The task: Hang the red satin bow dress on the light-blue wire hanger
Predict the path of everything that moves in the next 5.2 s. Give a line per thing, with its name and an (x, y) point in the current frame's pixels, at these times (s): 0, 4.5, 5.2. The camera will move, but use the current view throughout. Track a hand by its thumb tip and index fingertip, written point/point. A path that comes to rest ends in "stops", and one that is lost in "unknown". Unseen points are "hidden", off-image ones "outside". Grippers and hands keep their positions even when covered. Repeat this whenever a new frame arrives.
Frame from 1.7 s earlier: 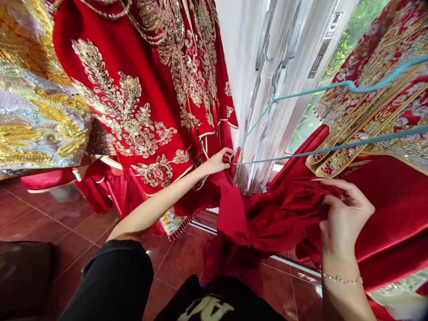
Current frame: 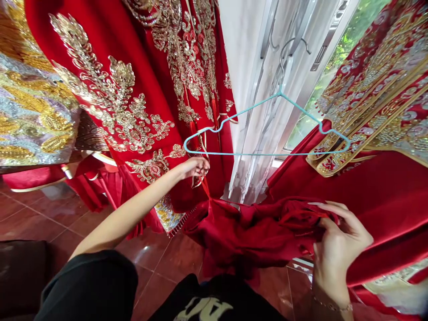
red satin bow dress: (244, 234) (263, 234) (244, 222)
left hand: (207, 163)/(208, 168) (224, 131)/(224, 132) (216, 127)/(221, 115)
right hand: (322, 217)/(321, 206) (394, 167)/(409, 144) (365, 132)/(358, 118)

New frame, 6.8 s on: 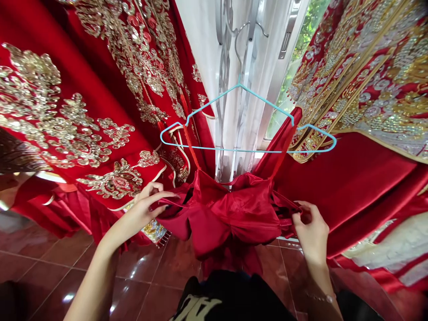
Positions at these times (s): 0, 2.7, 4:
left hand: (165, 203)/(174, 198) (184, 139)/(190, 130) (171, 139)/(171, 127)
right hand: (296, 214)/(297, 203) (325, 175)/(414, 153) (296, 150)/(306, 115)

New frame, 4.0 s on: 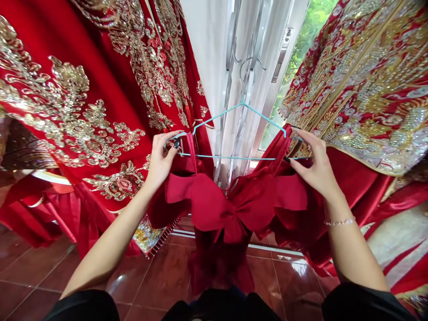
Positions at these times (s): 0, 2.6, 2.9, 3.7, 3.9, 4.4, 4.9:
red satin bow dress: (229, 216) (239, 206) (235, 210) (237, 210) (236, 211) (234, 197) (230, 206)
left hand: (179, 145)/(179, 134) (205, 126)/(226, 110) (211, 124)/(225, 110) (295, 159)/(295, 142) (293, 173)/(286, 159) (232, 222)/(247, 213) (182, 227)/(187, 216)
right hand: (288, 159)/(296, 131) (298, 126)/(304, 105) (270, 129)/(271, 108) (285, 119)/(286, 103) (284, 119)/(283, 105) (300, 151)/(311, 126) (283, 158)/(292, 133)

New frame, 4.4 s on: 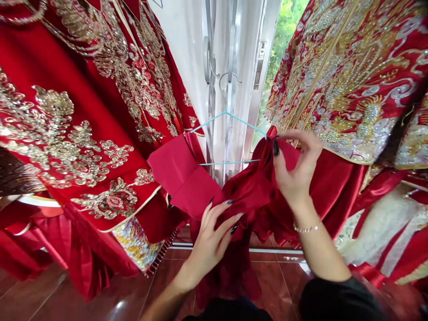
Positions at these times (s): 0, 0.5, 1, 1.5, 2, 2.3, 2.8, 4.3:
red satin bow dress: (224, 201) (225, 210) (224, 212) (221, 210) (223, 211) (223, 213) (223, 214) (227, 212)
left hand: (225, 226)/(239, 216) (177, 237)/(181, 225) (186, 170)/(182, 145) (181, 148)/(190, 120) (173, 145)/(182, 138) (174, 150)/(183, 139) (173, 150)/(183, 140) (145, 182)/(151, 172)
right hand: (278, 151)/(283, 128) (269, 158)/(274, 134) (276, 148)/(274, 141) (276, 149)/(278, 144) (279, 149)/(281, 146) (278, 150)/(280, 146) (277, 150)/(281, 146) (283, 174)/(293, 177)

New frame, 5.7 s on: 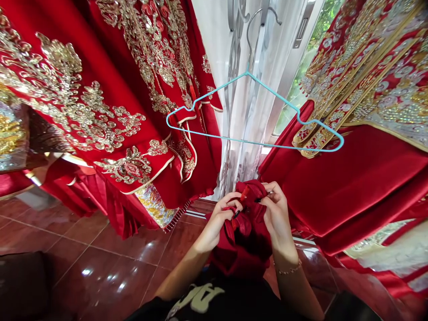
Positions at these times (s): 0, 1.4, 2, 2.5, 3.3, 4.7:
red satin bow dress: (242, 234) (237, 238) (243, 237) (235, 232) (238, 236) (230, 222)
left hand: (235, 220)/(244, 199) (232, 211)/(242, 196) (223, 207)/(227, 180) (233, 207)/(239, 187) (238, 209)/(245, 202) (181, 171)/(182, 159)
right hand: (258, 200)/(263, 196) (248, 208)/(244, 199) (278, 196)/(273, 199) (239, 208)/(240, 205) (246, 208)/(238, 193) (335, 182)/(337, 168)

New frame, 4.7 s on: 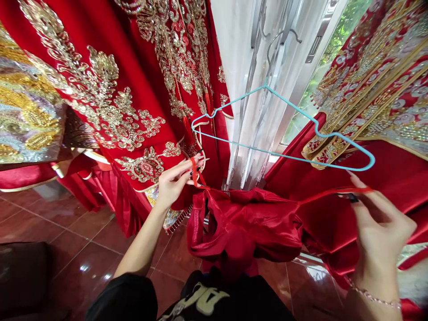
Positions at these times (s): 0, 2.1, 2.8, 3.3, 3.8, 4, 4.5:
red satin bow dress: (241, 227) (229, 227) (230, 219) (231, 222) (231, 217) (233, 219) (235, 217)
left hand: (195, 173)/(196, 162) (171, 174)/(167, 163) (187, 117)/(196, 124) (208, 104)/(206, 106) (199, 202)/(203, 207) (202, 228)/(197, 231) (178, 183)/(181, 176)
right hand: (349, 195)/(352, 181) (324, 124)/(331, 124) (322, 120)/(323, 125) (322, 127)/(322, 133) (333, 173)/(360, 156) (311, 197)/(325, 193) (288, 201)/(288, 194)

